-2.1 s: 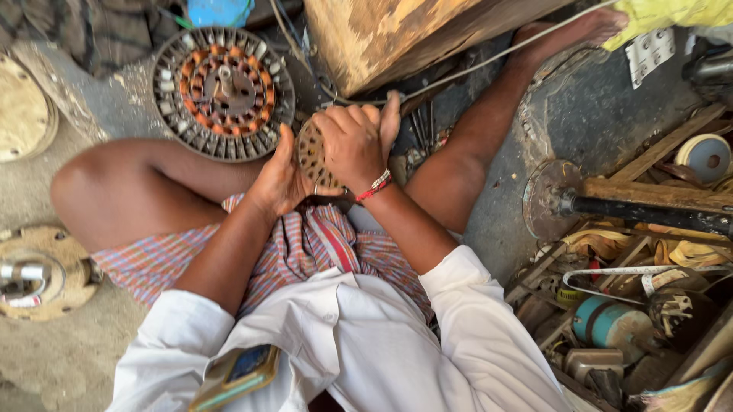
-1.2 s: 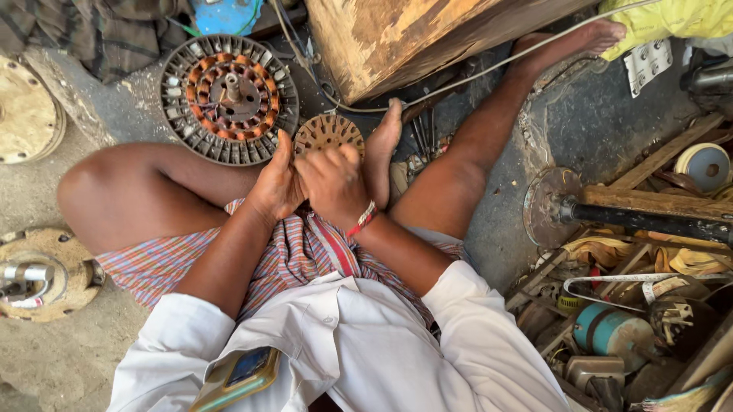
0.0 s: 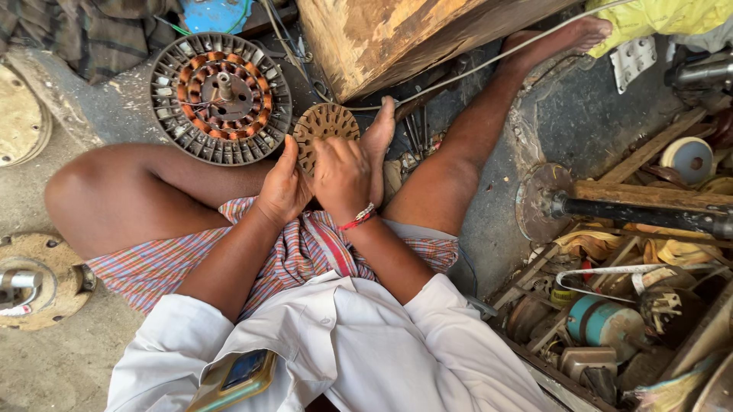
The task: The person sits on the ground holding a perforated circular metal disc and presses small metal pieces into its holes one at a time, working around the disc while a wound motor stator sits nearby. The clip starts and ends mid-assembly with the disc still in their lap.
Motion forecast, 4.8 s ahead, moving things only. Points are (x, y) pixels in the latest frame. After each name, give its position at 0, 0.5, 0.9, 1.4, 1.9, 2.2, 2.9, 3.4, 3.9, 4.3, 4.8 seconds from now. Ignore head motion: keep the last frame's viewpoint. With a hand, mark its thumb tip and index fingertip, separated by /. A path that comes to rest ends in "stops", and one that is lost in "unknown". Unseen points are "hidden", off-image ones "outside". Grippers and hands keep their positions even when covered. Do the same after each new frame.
left hand: (286, 132)/(324, 129) (292, 138)/(332, 133) (290, 137)/(329, 135) (294, 135)/(339, 139) (292, 135)/(336, 137) (297, 136)/(341, 141) (293, 135)/(339, 140) (293, 134)/(332, 135) stops
right hand: (315, 145)/(312, 133) (320, 161)/(314, 147) (317, 168)/(313, 157) (309, 178)/(303, 168) (315, 170)/(310, 156) (314, 161)/(309, 148) (314, 154)/(308, 139) (309, 155)/(305, 146) (314, 173)/(305, 160) (321, 165)/(316, 153) (321, 181)/(312, 172)

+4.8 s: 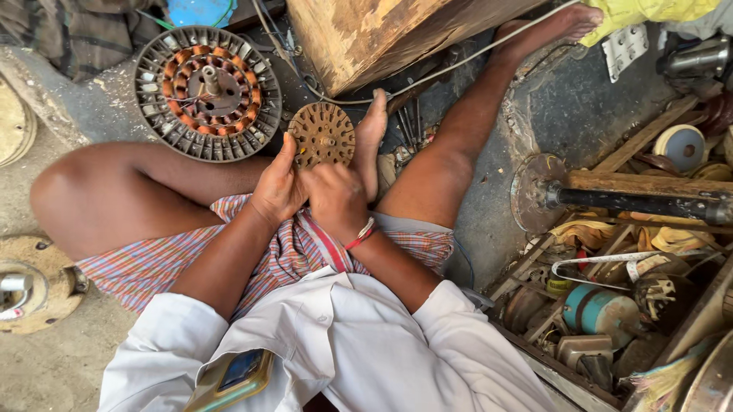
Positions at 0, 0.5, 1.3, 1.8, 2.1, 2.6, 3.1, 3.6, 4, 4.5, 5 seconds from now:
left hand: (286, 128)/(328, 127) (288, 130)/(332, 129) (288, 127)/(329, 127) (289, 125)/(333, 125) (284, 127)/(329, 124) (281, 128)/(324, 124) (284, 130)/(330, 130) (280, 127)/(330, 132) (278, 125)/(320, 119) (272, 123)/(317, 116) (280, 125)/(321, 121)
right hand: (315, 176)/(305, 168) (311, 173)/(304, 160) (301, 167)/(303, 155) (315, 157)/(309, 147) (303, 168)/(310, 152) (313, 156)/(311, 149) (305, 159)/(298, 144) (297, 160)/(291, 147) (319, 169)/(310, 160) (310, 174)/(302, 164) (313, 156)/(306, 145)

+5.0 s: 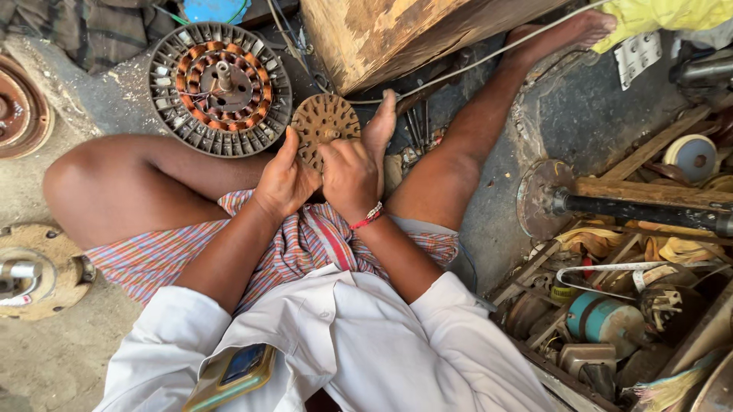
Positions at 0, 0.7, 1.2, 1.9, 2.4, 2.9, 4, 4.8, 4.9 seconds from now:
perforated round metal disc: (325, 129) (326, 132) (326, 132) (338, 129) (340, 121) (333, 126) (346, 134) (374, 152) (364, 151)
left hand: (289, 123)/(329, 120) (291, 125)/(335, 125) (290, 127)/(336, 129) (303, 120)/(348, 116) (310, 110)/(355, 106) (302, 118)/(345, 112) (291, 130)/(349, 119) (297, 163)/(365, 135) (291, 160)/(357, 133)
right hand: (321, 155)/(315, 143) (314, 158)/(307, 145) (306, 165)/(305, 155) (326, 159)/(320, 146) (338, 151)/(331, 143) (336, 153)/(330, 145) (440, 133)/(443, 128) (443, 137)/(449, 130) (442, 141)/(449, 133)

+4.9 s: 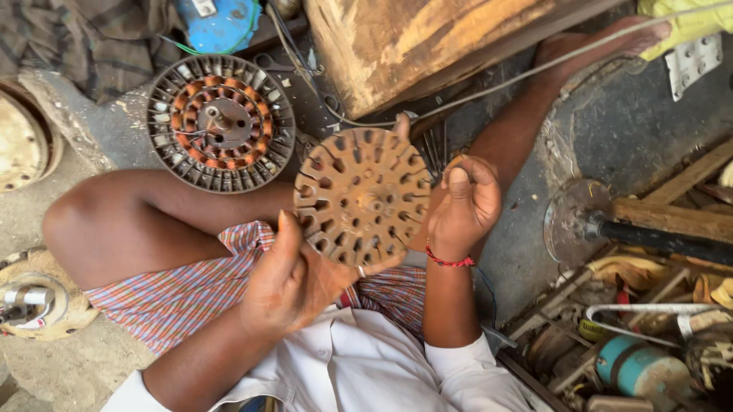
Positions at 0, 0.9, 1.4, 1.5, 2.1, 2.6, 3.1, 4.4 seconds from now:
perforated round metal disc: (362, 197) (322, 169) (322, 165) (321, 167) (327, 164) stops
left hand: (282, 210)/(356, 174) (277, 174)/(323, 160) (280, 172)/(326, 156) (280, 173)/(324, 157) (286, 171)/(330, 161) (285, 163)/(329, 156) (287, 167)/(328, 158) (290, 168)/(336, 164)
right hand: (456, 172)/(463, 164) (338, 201)/(332, 194) (333, 207)/(324, 199) (335, 200)/(329, 191) (315, 207)/(313, 194) (313, 205)/(308, 195) (319, 197)/(314, 187) (314, 203)/(307, 195)

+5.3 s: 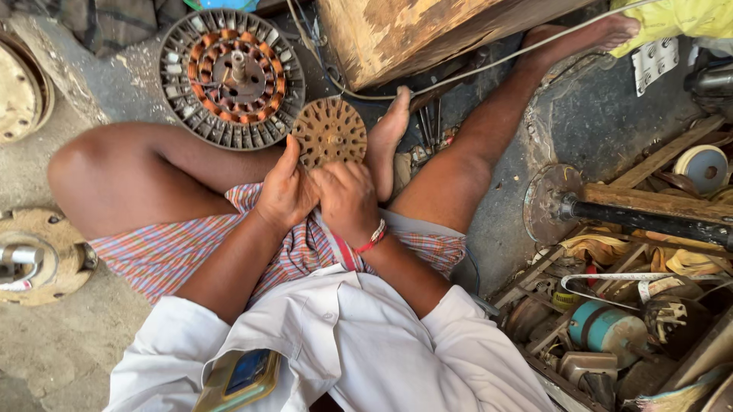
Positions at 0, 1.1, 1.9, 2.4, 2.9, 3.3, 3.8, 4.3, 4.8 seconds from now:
perforated round metal disc: (329, 135) (326, 132) (321, 130) (324, 130) (322, 134) (320, 131) stops
left hand: (288, 136)/(332, 130) (286, 131)/(329, 120) (280, 130)/(325, 119) (280, 128)/(324, 118) (280, 132)/(324, 121) (276, 130)/(320, 118) stops
right hand: (327, 176)/(319, 168) (341, 168)/(332, 160) (342, 163)/(336, 154) (332, 172)/(327, 166) (348, 155)/(341, 146) (345, 166)/(339, 156) (344, 171)/(334, 161) (326, 178)/(321, 172) (333, 168)/(328, 159)

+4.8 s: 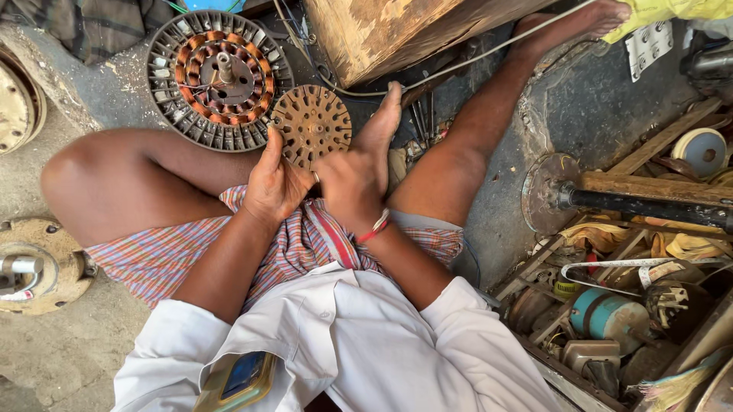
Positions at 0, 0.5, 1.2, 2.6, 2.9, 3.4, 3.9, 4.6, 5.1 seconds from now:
perforated round metal disc: (310, 127) (314, 135) (316, 137) (325, 148) (331, 152) (325, 141) (329, 144) (326, 137) (325, 130)
left hand: (269, 128)/(311, 114) (275, 133)/(317, 120) (277, 133)/(319, 123) (292, 141)/(321, 128) (295, 143)/(329, 132) (285, 136)/(330, 137) (281, 135)/(332, 134) (284, 132)/(331, 136) (291, 133)/(322, 124)
right hand: (328, 166)/(323, 158) (339, 157)/(333, 153) (349, 138)/(343, 126) (332, 121)/(324, 118) (331, 127)/(325, 129) (310, 140)/(302, 131) (315, 132)/(307, 121) (307, 157)/(304, 144) (315, 143)/(314, 128)

